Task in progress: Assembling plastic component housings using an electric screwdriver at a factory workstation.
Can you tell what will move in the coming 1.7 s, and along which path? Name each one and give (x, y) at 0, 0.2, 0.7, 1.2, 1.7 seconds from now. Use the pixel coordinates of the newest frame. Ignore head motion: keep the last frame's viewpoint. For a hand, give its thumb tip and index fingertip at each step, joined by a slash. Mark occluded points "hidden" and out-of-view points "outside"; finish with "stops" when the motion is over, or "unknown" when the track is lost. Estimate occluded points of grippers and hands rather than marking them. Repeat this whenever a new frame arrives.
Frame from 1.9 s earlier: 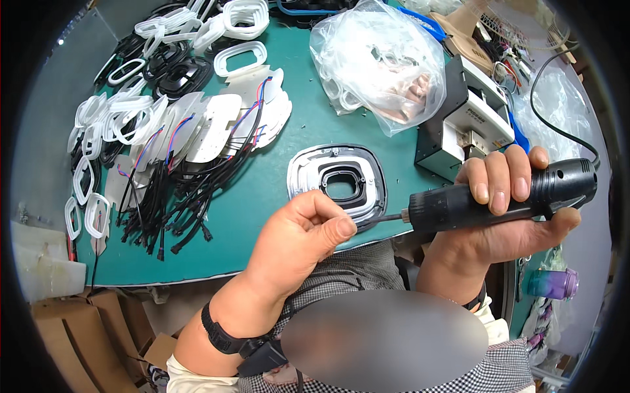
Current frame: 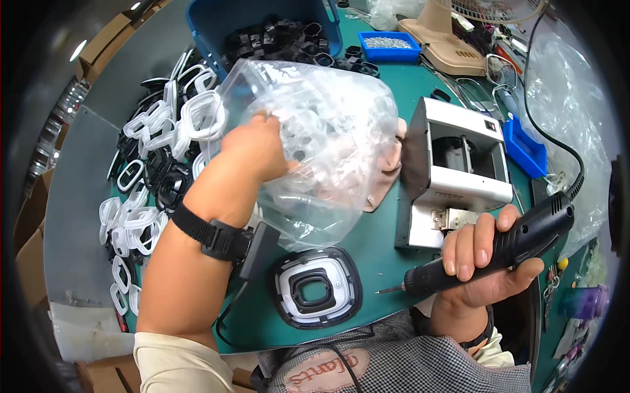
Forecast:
black electric screwdriver: (489, 252) (482, 252) (482, 274) (490, 287) (475, 294)
small clear plastic ring: hidden hidden hidden (262, 148) (258, 262)
left hand: (291, 159)/(278, 113) (294, 160)/(271, 135) (291, 154)/(284, 134) (276, 153)/(270, 146) (270, 273)/(262, 254)
right hand: (540, 267)/(502, 216) (541, 269)/(500, 216) (542, 293)/(502, 235) (546, 306)/(511, 247) (544, 314)/(503, 248)

